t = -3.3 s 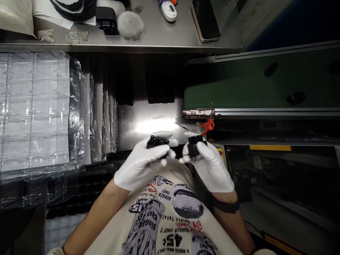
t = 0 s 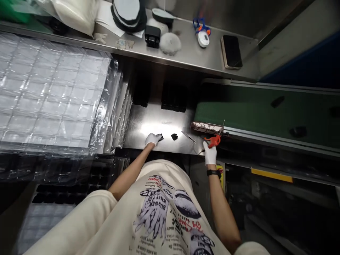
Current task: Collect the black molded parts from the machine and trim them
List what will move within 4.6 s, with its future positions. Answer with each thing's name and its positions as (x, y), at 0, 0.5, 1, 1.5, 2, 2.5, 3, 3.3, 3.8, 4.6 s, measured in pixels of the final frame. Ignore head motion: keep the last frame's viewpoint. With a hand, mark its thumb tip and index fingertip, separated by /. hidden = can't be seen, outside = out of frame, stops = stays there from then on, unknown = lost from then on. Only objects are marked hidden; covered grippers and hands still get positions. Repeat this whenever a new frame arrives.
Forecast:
black molded plastic part: (160, 137) (159, 146) (158, 154) (160, 157) (161, 162) (157, 165) (156, 164) (155, 167) (152, 172) (154, 164)
red air blow gun: (214, 141) (199, 161) (183, 182) (189, 184) (186, 183) (187, 186) (189, 189) (190, 191) (194, 200) (198, 199)

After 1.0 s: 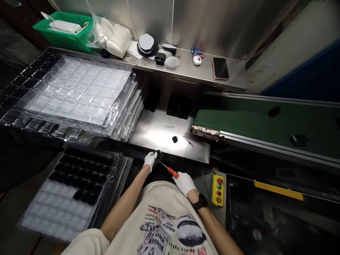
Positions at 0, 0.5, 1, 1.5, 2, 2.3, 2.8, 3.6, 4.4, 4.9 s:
black molded plastic part: (158, 154) (160, 157) (160, 162) (156, 165) (155, 163) (154, 166) (150, 170) (153, 162) (159, 143) (146, 130)
red air blow gun: (173, 173) (179, 175) (177, 174) (176, 176) (176, 176) (177, 176) (177, 182) (181, 179) (234, 134) (199, 113)
left hand: (157, 152)/(156, 155) (158, 154)/(157, 156) (159, 159)/(157, 160) (157, 164)/(155, 164) (155, 161)/(153, 163) (154, 164)/(152, 167) (151, 167)/(147, 171) (154, 165)/(153, 165) (160, 148)/(159, 146) (161, 128)/(154, 137)

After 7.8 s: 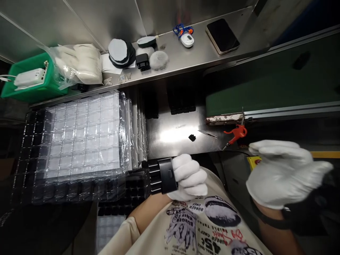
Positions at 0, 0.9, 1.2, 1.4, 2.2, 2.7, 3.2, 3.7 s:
black molded plastic part: (162, 176) (208, 152) (223, 160) (223, 160) (211, 149) (216, 159) (180, 166) (203, 145)
left hand: (169, 145)/(182, 168) (201, 146)/(204, 149) (190, 145)/(207, 154) (191, 145)/(209, 154) (216, 156)/(210, 153) (212, 159)/(212, 156) (191, 157)/(183, 164) (200, 142)/(196, 148)
right hand: (331, 165)/(260, 153) (199, 158)/(202, 139) (221, 181)/(210, 144) (232, 176)/(209, 145) (204, 160)/(219, 129) (265, 167)/(272, 120) unknown

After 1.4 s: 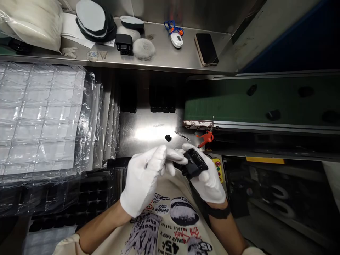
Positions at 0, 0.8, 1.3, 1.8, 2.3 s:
black molded plastic part: (193, 163) (185, 152) (188, 162) (152, 168) (177, 147)
left hand: (166, 146)/(182, 157) (188, 158)/(183, 156) (184, 161)/(184, 159) (164, 160)/(156, 165) (175, 143)/(171, 149)
right hand: (200, 178)/(183, 147) (176, 162)/(194, 133) (225, 171)/(235, 131) unknown

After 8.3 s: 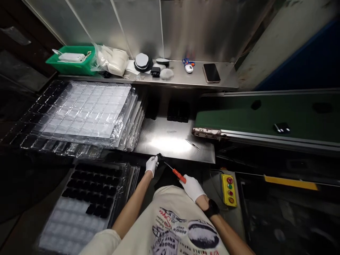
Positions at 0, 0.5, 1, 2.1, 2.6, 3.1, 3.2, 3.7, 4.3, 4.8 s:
black molded plastic part: (160, 157) (165, 166) (162, 169) (167, 170) (163, 173) (164, 174) (163, 173) (165, 171) (166, 170) (170, 163)
red air blow gun: (179, 176) (181, 181) (181, 183) (184, 180) (182, 184) (183, 184) (184, 184) (186, 183) (187, 184) (189, 179)
left hand: (158, 155)/(158, 159) (163, 161)/(162, 164) (160, 164)/(159, 166) (167, 169)/(166, 170) (162, 169)/(160, 172) (163, 169)/(162, 173) (163, 169)/(162, 173) (164, 170)/(163, 174) (164, 168)/(163, 171) (167, 162)/(167, 162)
right hand: (181, 182)/(183, 184) (183, 186)/(186, 187) (184, 188)/(186, 188) (186, 188)/(189, 187) (184, 191)/(187, 191) (186, 192)/(188, 191) unknown

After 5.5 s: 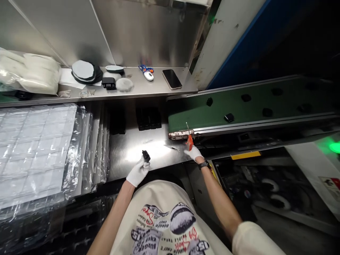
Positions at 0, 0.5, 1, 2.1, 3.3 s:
black molded plastic part: (146, 156) (164, 157) (159, 166) (154, 166) (157, 239)
left hand: (148, 160)/(146, 158) (164, 156)/(162, 159) (149, 152)/(149, 165) (153, 167)/(150, 169) (170, 224)/(166, 229)
right hand: (187, 152)/(189, 151) (164, 160)/(161, 151) (153, 177)/(154, 156) (149, 173)/(149, 153) (231, 169)/(217, 171)

